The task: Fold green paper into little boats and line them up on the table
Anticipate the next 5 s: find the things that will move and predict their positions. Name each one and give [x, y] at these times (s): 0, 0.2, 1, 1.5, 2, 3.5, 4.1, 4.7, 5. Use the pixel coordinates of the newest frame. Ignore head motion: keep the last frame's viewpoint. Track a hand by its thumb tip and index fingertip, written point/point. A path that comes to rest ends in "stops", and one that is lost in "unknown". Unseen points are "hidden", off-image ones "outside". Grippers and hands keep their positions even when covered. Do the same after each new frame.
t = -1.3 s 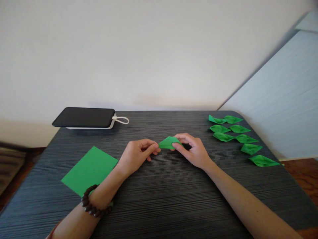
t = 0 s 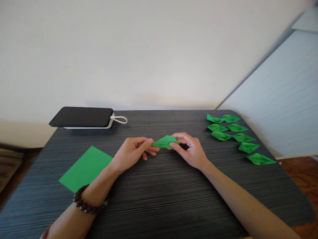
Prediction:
folded green paper: [165, 142] [166, 142] [166, 142] [167, 142] [168, 141] [163, 149] [162, 149] [160, 150] [161, 151]
left hand: [154, 140]/[156, 147] [156, 143]/[157, 147] [159, 144]/[158, 142] [155, 139]/[160, 141] [161, 149]/[162, 141] [161, 151]/[160, 137] [160, 151]/[160, 138] [155, 149]/[157, 143] [153, 149]/[157, 141]
right hand: [172, 146]/[171, 138] [171, 146]/[171, 139] [171, 145]/[171, 141] [174, 145]/[171, 144] [174, 146]/[171, 140] [162, 160]/[163, 140] [167, 152]/[163, 139] [166, 151]/[163, 145] [168, 151]/[163, 143]

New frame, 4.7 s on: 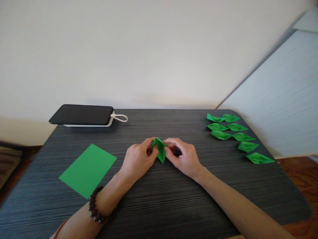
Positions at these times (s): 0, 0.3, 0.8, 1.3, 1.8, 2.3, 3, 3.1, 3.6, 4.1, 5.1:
left hand: [155, 147]/[158, 141] [153, 148]/[158, 140] [158, 145]/[160, 139] [156, 142]/[161, 135] [159, 145]/[160, 138] [161, 148]/[160, 139] [161, 149]/[160, 141] [162, 152]/[160, 140] [164, 153]/[162, 144] [163, 153]/[164, 152] [164, 153]/[166, 151]
right hand: [167, 150]/[164, 144] [169, 149]/[163, 141] [171, 146]/[163, 144] [173, 146]/[164, 144] [171, 149]/[161, 146] [167, 147]/[167, 143] [166, 147]/[167, 146] [166, 146]/[167, 146] [168, 145]/[167, 147] [166, 151]/[163, 147] [165, 150]/[164, 149]

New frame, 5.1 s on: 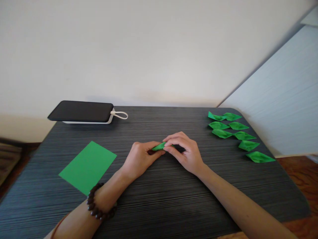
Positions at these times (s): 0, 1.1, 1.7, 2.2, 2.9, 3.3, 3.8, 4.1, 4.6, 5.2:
left hand: [164, 151]/[166, 148] [166, 150]/[168, 144] [163, 146]/[163, 146] [164, 147]/[164, 145] [163, 144]/[162, 141] [162, 143]/[161, 141] [161, 142]/[161, 142] [163, 146]/[160, 137] [158, 146]/[162, 142] [161, 150]/[162, 143]
right hand: [166, 148]/[165, 147] [168, 146]/[167, 146] [167, 147]/[165, 146] [168, 145]/[169, 144] [167, 145]/[168, 138] [169, 143]/[168, 142] [168, 142]/[168, 143] [169, 142]/[168, 138] [167, 143]/[166, 140] [165, 146]/[162, 142]

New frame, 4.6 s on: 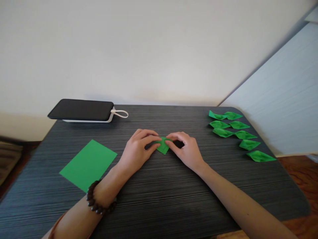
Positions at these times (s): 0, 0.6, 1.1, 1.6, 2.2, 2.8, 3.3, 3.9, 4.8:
left hand: [159, 144]/[162, 141] [162, 149]/[162, 141] [161, 148]/[158, 143] [161, 149]/[156, 144] [161, 148]/[158, 146] [160, 147]/[156, 143] [163, 153]/[164, 147] [163, 152]/[166, 146] [161, 149]/[163, 148]
right hand: [167, 142]/[166, 139] [166, 145]/[162, 140] [168, 145]/[167, 143] [169, 146]/[167, 143] [168, 146]/[165, 140] [170, 145]/[169, 145] [169, 149]/[167, 139] [170, 148]/[167, 140] [171, 145]/[167, 145]

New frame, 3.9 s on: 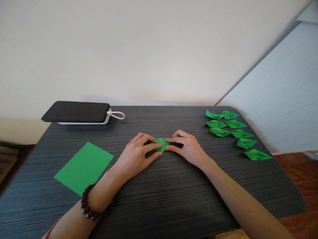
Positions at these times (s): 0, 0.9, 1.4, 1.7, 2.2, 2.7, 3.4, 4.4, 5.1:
left hand: [160, 153]/[163, 147] [158, 150]/[161, 149] [157, 147]/[160, 141] [158, 149]/[157, 148] [155, 145]/[154, 147] [156, 147]/[154, 149] [156, 148]/[153, 149] [157, 147]/[154, 149] [156, 146]/[154, 146]
right hand: [167, 149]/[164, 140] [168, 145]/[164, 146] [166, 146]/[165, 146] [166, 145]/[165, 145] [167, 146]/[166, 144] [169, 144]/[169, 147] [169, 149]/[169, 150] [169, 145]/[170, 147] [168, 144]/[169, 147]

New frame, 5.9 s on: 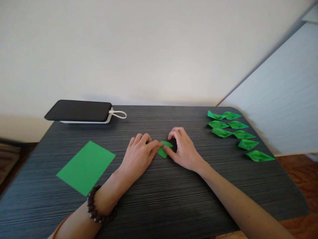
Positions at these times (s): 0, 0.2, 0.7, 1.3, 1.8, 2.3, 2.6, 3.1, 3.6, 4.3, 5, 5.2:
folded green paper: [164, 149] [164, 149] [165, 149] [164, 148] [163, 148] [164, 143] [163, 145] [163, 142] [162, 142] [162, 147] stops
left hand: [159, 147]/[161, 145] [159, 147]/[162, 145] [159, 147]/[162, 145] [160, 151]/[163, 144] [161, 154]/[163, 142] [158, 147]/[161, 140] [160, 151]/[162, 141] [159, 145]/[163, 142] [158, 143]/[157, 152] [158, 146]/[161, 142] [158, 147]/[157, 145] [158, 147]/[157, 146]
right hand: [167, 146]/[169, 140] [170, 146]/[169, 139] [175, 145]/[170, 140] [169, 150]/[167, 142] [169, 144]/[168, 142] [173, 145]/[165, 140] [170, 144]/[164, 142] [170, 144]/[164, 144] [168, 143]/[165, 145] [168, 146]/[166, 146] [165, 147]/[164, 143] [164, 147]/[165, 147]

